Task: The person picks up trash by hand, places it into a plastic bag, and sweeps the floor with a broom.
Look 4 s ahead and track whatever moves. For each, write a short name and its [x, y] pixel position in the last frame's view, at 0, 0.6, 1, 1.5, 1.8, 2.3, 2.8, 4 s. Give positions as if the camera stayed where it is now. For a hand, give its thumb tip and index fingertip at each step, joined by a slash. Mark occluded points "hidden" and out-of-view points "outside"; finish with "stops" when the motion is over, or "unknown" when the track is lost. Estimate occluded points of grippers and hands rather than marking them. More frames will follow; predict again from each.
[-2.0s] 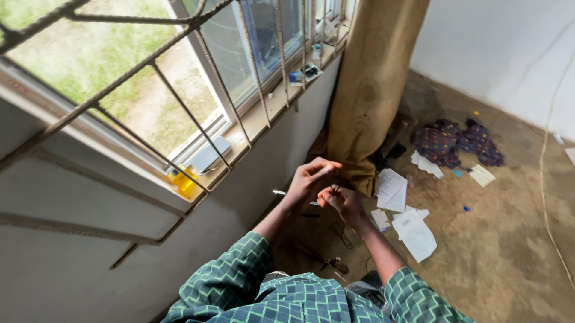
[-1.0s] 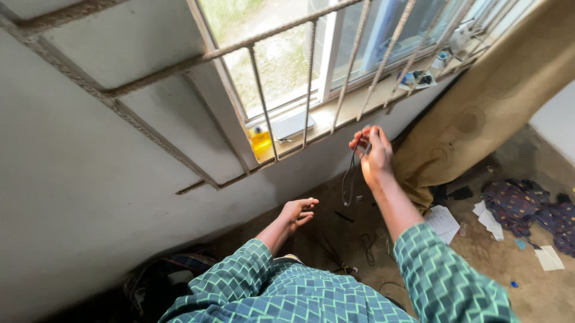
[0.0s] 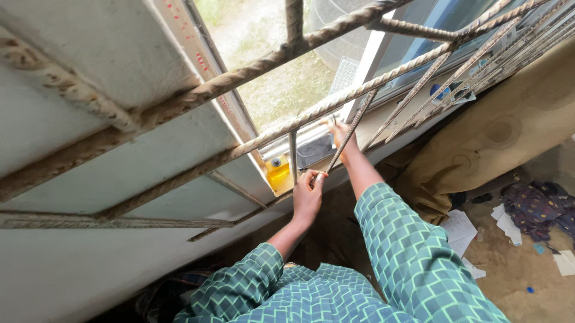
thin black USB cable: [331, 126] [326, 138] stops
left hand: [322, 174]/[324, 177] [315, 145]/[310, 145] [319, 152]/[309, 140] [357, 207]/[358, 208] [383, 211]/[387, 214] [414, 233]/[414, 238] [413, 225]/[412, 233] outside
right hand: [327, 125]/[322, 120] [367, 178]/[362, 173] [410, 218]/[406, 209] [487, 267]/[475, 255] outside/[516, 302] outside outside outside

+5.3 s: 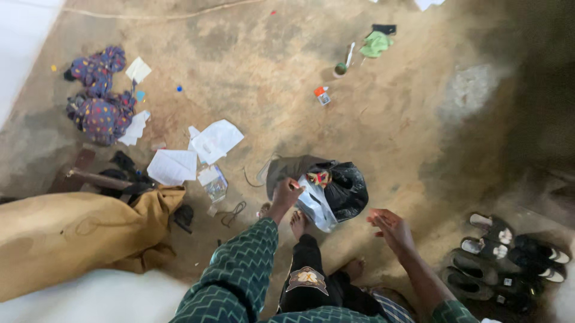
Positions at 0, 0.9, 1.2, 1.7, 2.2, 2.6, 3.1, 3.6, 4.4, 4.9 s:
black plastic trash bag: [317, 190] [349, 197] [362, 200] [399, 193] [414, 168] [458, 161] [499, 158] [498, 164] [471, 146] [471, 146]
left hand: [306, 187]/[298, 186] [385, 237]/[375, 236] [390, 225]/[381, 222] [406, 175]/[397, 172] [427, 125]/[423, 122] [485, 119]/[479, 121] [561, 102]/[563, 102] [563, 115]/[560, 116] [534, 94]/[519, 94] [394, 192]/[385, 173]
right hand: [376, 216]/[371, 211] [395, 210]/[393, 188] [443, 236]/[447, 222] [554, 240]/[545, 243] [553, 194]/[549, 203] outside outside outside outside [511, 95]/[490, 91]

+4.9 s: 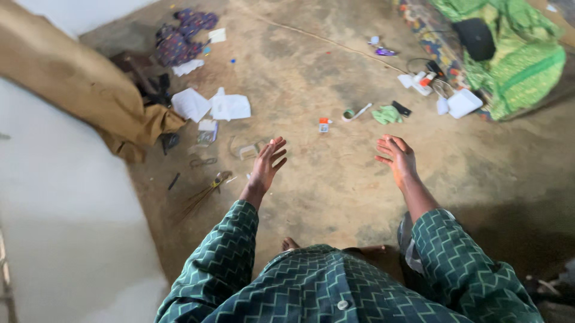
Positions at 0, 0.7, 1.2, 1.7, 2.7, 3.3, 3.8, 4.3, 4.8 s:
straw hand broom with yellow tie: [207, 190] [207, 190] [207, 190] [207, 190] [193, 234] [213, 208] [282, 212] [243, 177] [249, 230]
small square white scrap: [254, 172] [254, 172] [254, 172] [254, 172] [254, 172] [254, 172] [254, 172] [194, 144] [184, 149]
small narrow white scrap: [248, 176] [248, 176] [248, 176] [248, 176] [248, 176] [248, 176] [248, 176] [177, 156] [167, 163]
left hand: [271, 143]/[281, 139] [171, 176]/[179, 169] [153, 198]/[160, 193] [170, 196]/[176, 196] [170, 213]/[177, 212] [169, 211]/[176, 211] [191, 198]/[198, 199] [229, 198]/[233, 199] [232, 191]/[236, 193]
right hand: [390, 139]/[385, 137] [268, 112]/[267, 113] [220, 136]/[221, 136] [223, 181]/[219, 177] [194, 218]/[195, 212] [220, 201]/[219, 196] [273, 220]/[282, 212] [237, 193]/[240, 196] [236, 229]/[238, 237]

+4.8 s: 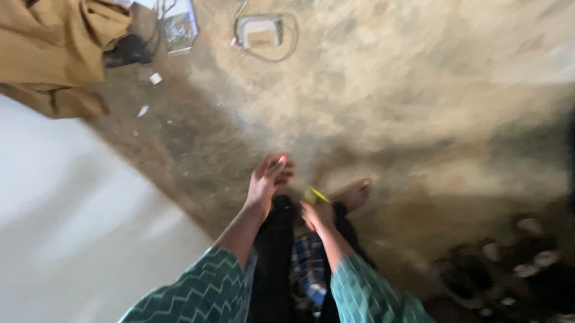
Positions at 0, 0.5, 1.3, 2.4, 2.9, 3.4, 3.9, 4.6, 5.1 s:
straw hand broom with yellow tie: [314, 184] [386, 193] [450, 118] [467, 52] [562, 57] outside outside outside outside
left hand: [285, 162]/[290, 157] [260, 127]/[270, 123] [292, 40]/[303, 45] outside outside outside outside outside outside
right hand: [298, 196]/[304, 205] [366, 187]/[365, 187] [406, 134]/[407, 133] [476, 96]/[472, 97] [517, 80]/[515, 82] outside outside outside outside

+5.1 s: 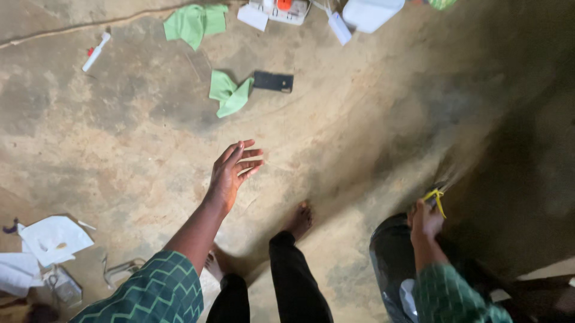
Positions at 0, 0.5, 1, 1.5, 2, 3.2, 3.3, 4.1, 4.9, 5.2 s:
straw hand broom with yellow tie: [447, 178] [228, 148] [352, 180] [401, 140] [512, 129] [420, 96] [429, 89] [417, 14] [375, 105] [419, 101]
white router: [372, 13] [372, 13] [372, 13] [372, 13] [372, 13] [351, 47] [340, 55] [322, 59] [330, 39] [344, 31]
light green cloth: [230, 93] [145, 114] [98, 130] stops
dark phone back cover: [273, 82] [136, 90] [78, 104] stops
left hand: [240, 144]/[253, 142] [247, 166]/[259, 161] [221, 141]/[236, 139] [220, 126]/[236, 126] [324, 92]/[320, 92] [359, 59]/[365, 50] [351, 65]/[355, 57] [333, 70]/[339, 61] [333, 57]/[346, 37] [345, 52]/[359, 29]
right hand: [414, 202]/[420, 195] [263, 191]/[265, 184] [339, 193]/[337, 198] [395, 173]/[404, 172] [475, 162]/[472, 164] [449, 145]/[451, 123] [465, 146]/[467, 116] [449, 62]/[451, 46] [411, 135]/[414, 133] [429, 138]/[429, 138]

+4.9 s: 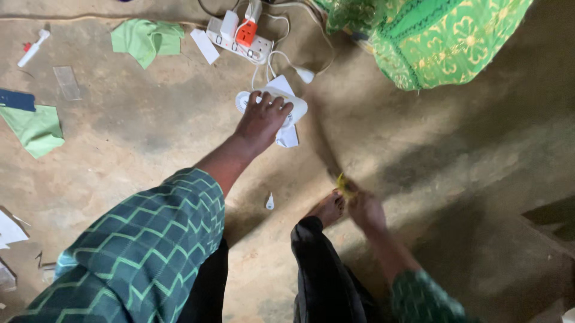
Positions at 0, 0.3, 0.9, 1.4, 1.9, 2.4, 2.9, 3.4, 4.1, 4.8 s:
straw hand broom with yellow tie: [328, 157] [369, 167] [357, 180] [324, 166] [314, 163] [332, 166] [279, 167] [241, 184] [242, 224] [277, 261]
white router: [271, 105] [287, 100] [329, 82] [309, 71] [335, 95] [335, 87] stops
small white adapter box with cables: [280, 86] [280, 86] [280, 86] [280, 86] [280, 86] [256, 83] [266, 89] [268, 84] [262, 102] [262, 102]
crumpled white paper piece: [287, 136] [287, 136] [285, 136] [284, 136] [238, 166] stops
left hand: [273, 122]/[289, 105] [286, 120]/[304, 101] [341, 96]/[350, 78] [317, 82]/[329, 63] [349, 114]/[363, 98] [262, 100]/[248, 79] [263, 85]/[254, 93] [273, 101]/[268, 96] [161, 168]/[176, 158] [120, 230]/[141, 216]
right hand: [355, 198]/[359, 196] [368, 209]/[370, 207] [382, 239]/[387, 214] [354, 204]/[359, 202] [339, 213]/[342, 189] [363, 223]/[365, 199] [293, 203]/[298, 190] [235, 193]/[236, 195] [243, 240]/[243, 239] [259, 302]/[276, 292]

